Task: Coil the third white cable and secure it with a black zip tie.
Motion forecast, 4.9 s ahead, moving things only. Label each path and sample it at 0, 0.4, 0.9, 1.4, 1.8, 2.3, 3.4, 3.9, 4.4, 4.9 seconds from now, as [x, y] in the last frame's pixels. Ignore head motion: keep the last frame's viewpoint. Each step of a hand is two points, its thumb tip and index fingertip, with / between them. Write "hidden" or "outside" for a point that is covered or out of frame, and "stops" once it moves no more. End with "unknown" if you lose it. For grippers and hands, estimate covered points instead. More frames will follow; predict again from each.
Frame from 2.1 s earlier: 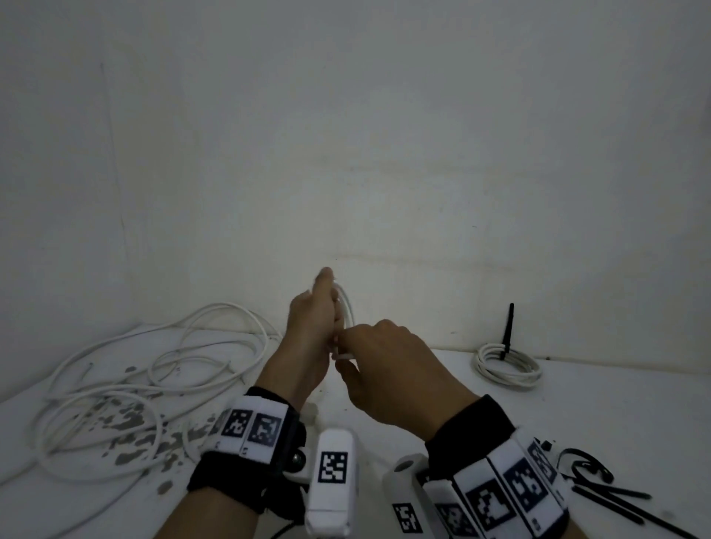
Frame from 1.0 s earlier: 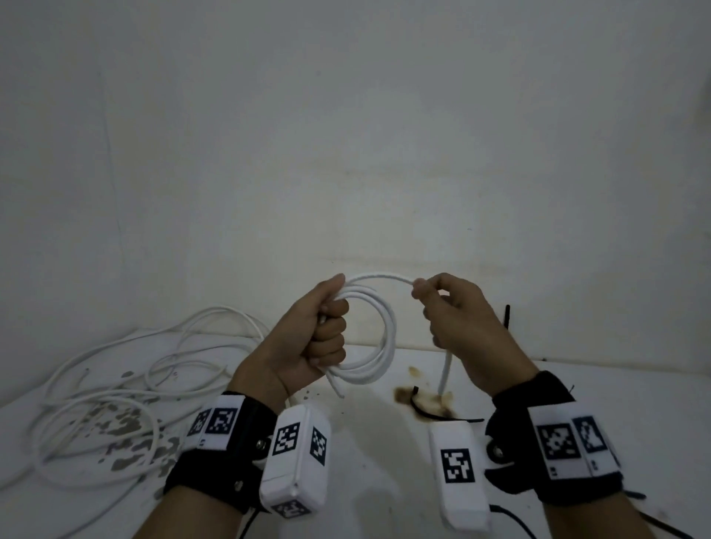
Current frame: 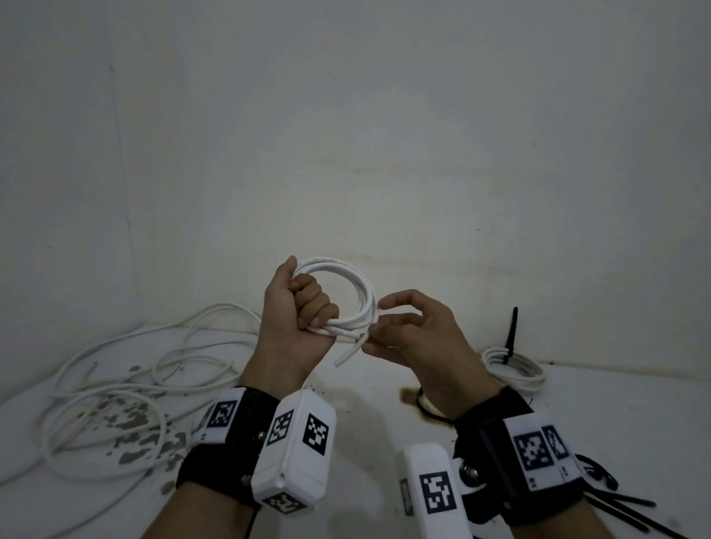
white cable: [337, 300] [336, 297] [344, 301] [344, 303] [352, 306] [355, 297] [381, 315] [386, 314] [368, 306] [385, 347]
left hand: [298, 260]/[296, 292] [298, 261]/[293, 293] [305, 262]/[304, 294] [305, 262]/[309, 291] [322, 258]/[322, 291] [322, 255]/[320, 285] [366, 259]/[368, 288] [355, 258]/[387, 287] [338, 254]/[343, 288] [395, 279]/[378, 322]
right hand: [372, 327]/[378, 309] [389, 319]/[389, 300] [375, 343]/[370, 318] [357, 340]/[372, 330] [349, 353]/[361, 352] [334, 336]/[347, 335] [406, 297]/[404, 313] [417, 304]/[413, 313] [380, 315]/[381, 323] [413, 280]/[410, 337]

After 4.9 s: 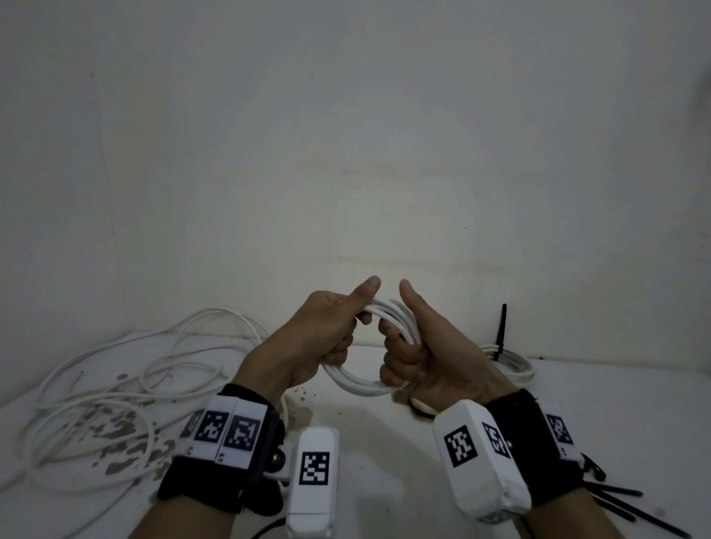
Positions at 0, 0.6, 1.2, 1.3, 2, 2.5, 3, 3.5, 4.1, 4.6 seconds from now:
white cable: [372, 347] [364, 378] [378, 363] [378, 364] [373, 355] [371, 358] [376, 354] stops
left hand: [381, 279]/[365, 322] [366, 284]/[366, 345] [361, 278]/[380, 327] [370, 286]/[378, 342] [387, 283]/[374, 331] [390, 289]/[369, 336] [376, 275]/[378, 334] [375, 291]/[354, 325] [375, 294]/[364, 327] [369, 281]/[366, 325]
right hand: [399, 279]/[396, 337] [384, 285]/[371, 348] [378, 301]/[388, 326] [380, 304]/[387, 327] [394, 299]/[378, 317] [395, 302]/[368, 328] [387, 291]/[380, 317] [397, 292]/[405, 313] [390, 300]/[393, 321] [385, 289]/[376, 327]

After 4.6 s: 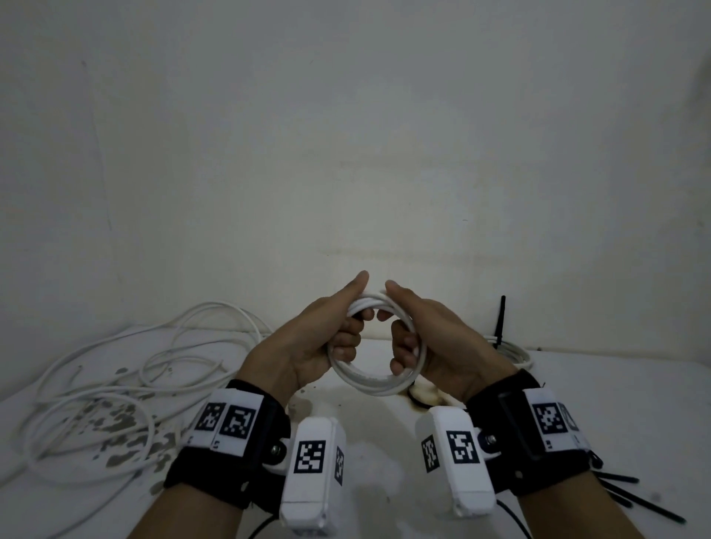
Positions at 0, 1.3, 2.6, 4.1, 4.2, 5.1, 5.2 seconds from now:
white cable: [375, 345] [387, 370] [420, 394] [408, 387] [405, 387] [388, 378] [395, 377]
black zip tie: [421, 403] [431, 390] [431, 345] [439, 328] [437, 327] [428, 353] [431, 347]
left hand: [368, 272]/[365, 316] [377, 319]/[385, 351] [411, 342]/[408, 369] [423, 327]/[430, 321] [420, 327]/[427, 321] [417, 329]/[428, 329] [425, 324]/[437, 331]
right hand: [384, 281]/[375, 319] [438, 394]/[440, 402] [427, 371]/[427, 368] [452, 329]/[441, 301] [450, 329]/[438, 299] [430, 327]/[423, 331] [434, 320]/[432, 325]

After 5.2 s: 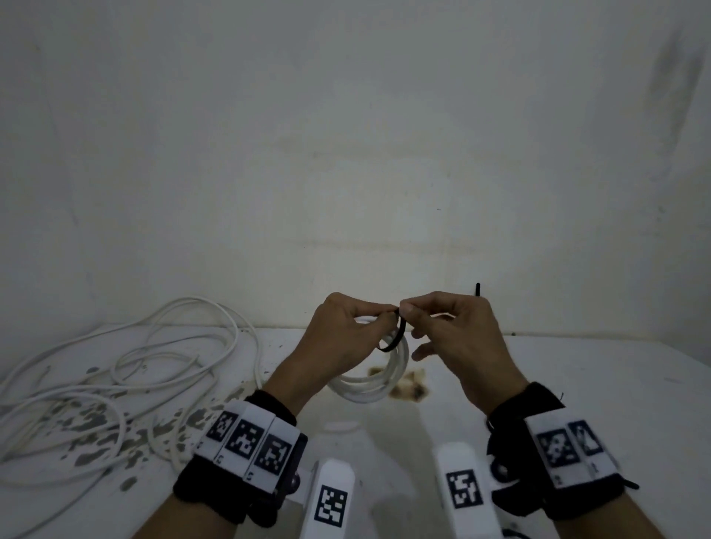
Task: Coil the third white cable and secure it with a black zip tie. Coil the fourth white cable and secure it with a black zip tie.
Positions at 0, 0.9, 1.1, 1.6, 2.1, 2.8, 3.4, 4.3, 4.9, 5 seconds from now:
white cable: [367, 363] [354, 376] [375, 371] [379, 359] [373, 359] [409, 346] [419, 339] stops
black zip tie: [396, 331] [363, 330] [402, 320] [385, 323] [371, 324] [408, 325] [419, 323] stops
white cable: [166, 372] [166, 372] [166, 372] [166, 372] [166, 372] [166, 372] [166, 372] [166, 372] [166, 372] [199, 395]
left hand: [395, 311]/[407, 318] [363, 307]/[366, 335] [380, 316]/[391, 338] [370, 289]/[374, 320] [349, 308]/[356, 329] [386, 348]/[393, 341] [404, 342]/[404, 338] [294, 328]/[292, 332] [99, 401]/[113, 387] [113, 420]/[125, 398]
right hand: [403, 307]/[401, 311] [377, 303]/[374, 319] [433, 269]/[424, 292] [427, 252]/[421, 278] [399, 339]/[390, 358] [421, 350]/[426, 349] [431, 345]/[438, 345] [317, 375]/[319, 380] [184, 452]/[190, 428] [188, 428]/[192, 414]

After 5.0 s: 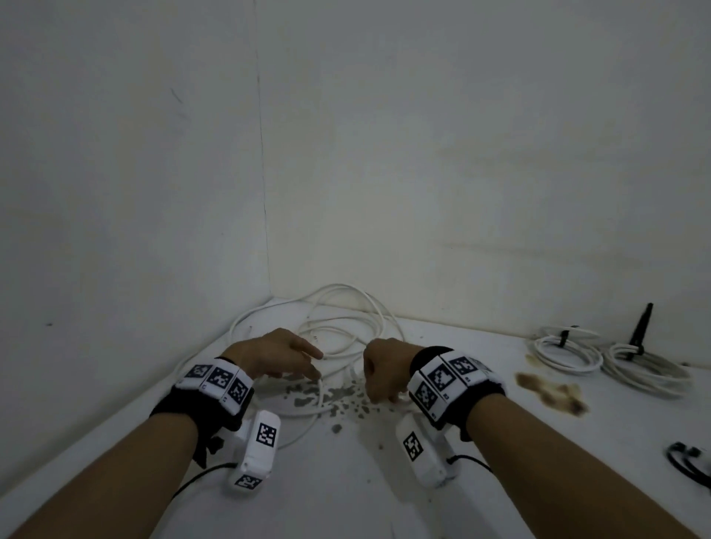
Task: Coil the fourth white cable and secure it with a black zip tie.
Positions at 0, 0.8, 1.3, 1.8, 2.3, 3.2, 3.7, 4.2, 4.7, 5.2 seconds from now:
white cable: [344, 367] [403, 246] [443, 182] [439, 241] [481, 203] [462, 339] [536, 310] [523, 308] [508, 309] [495, 301]
left hand: [318, 377]/[320, 362] [406, 327]/[399, 307] [403, 221]/[392, 259] [469, 195]/[455, 198] [427, 236]/[409, 278] [477, 278]/[492, 276] [551, 306]/[548, 334] [551, 290]/[554, 314] [501, 272]/[480, 300] [493, 253]/[473, 283]
right hand: [376, 396]/[381, 386] [480, 149]/[466, 133] [561, 191]/[564, 177] [513, 174]/[496, 191] [647, 177]/[628, 180] [545, 329]/[541, 342] [608, 278]/[612, 296] [635, 260]/[649, 283] [621, 283]/[600, 303] [576, 296]/[552, 322]

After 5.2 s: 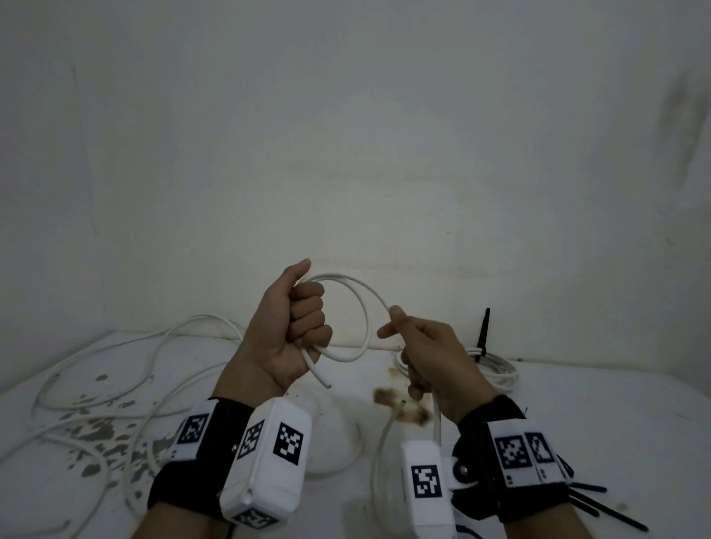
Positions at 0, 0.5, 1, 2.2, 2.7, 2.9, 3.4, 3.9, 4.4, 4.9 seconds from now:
white cable: [353, 317] [303, 307] [299, 331] [373, 361] [377, 359] [384, 360] [391, 370] [379, 357] [353, 332] [362, 334]
left hand: [310, 264]/[286, 298] [224, 288]/[209, 316] [250, 272]/[254, 299] [368, 285]/[342, 322] [380, 284]/[353, 320] [381, 293]/[351, 325] [393, 305]/[362, 336] [375, 296]/[341, 320] [333, 278]/[311, 307] [349, 290]/[328, 319]
right hand: [397, 306]/[381, 334] [387, 340]/[379, 356] [308, 347]/[316, 357] [371, 279]/[400, 315] [394, 281]/[404, 320] [396, 286]/[418, 320] [407, 278]/[429, 320] [415, 295]/[419, 327] [412, 304]/[397, 307] [422, 276]/[412, 268]

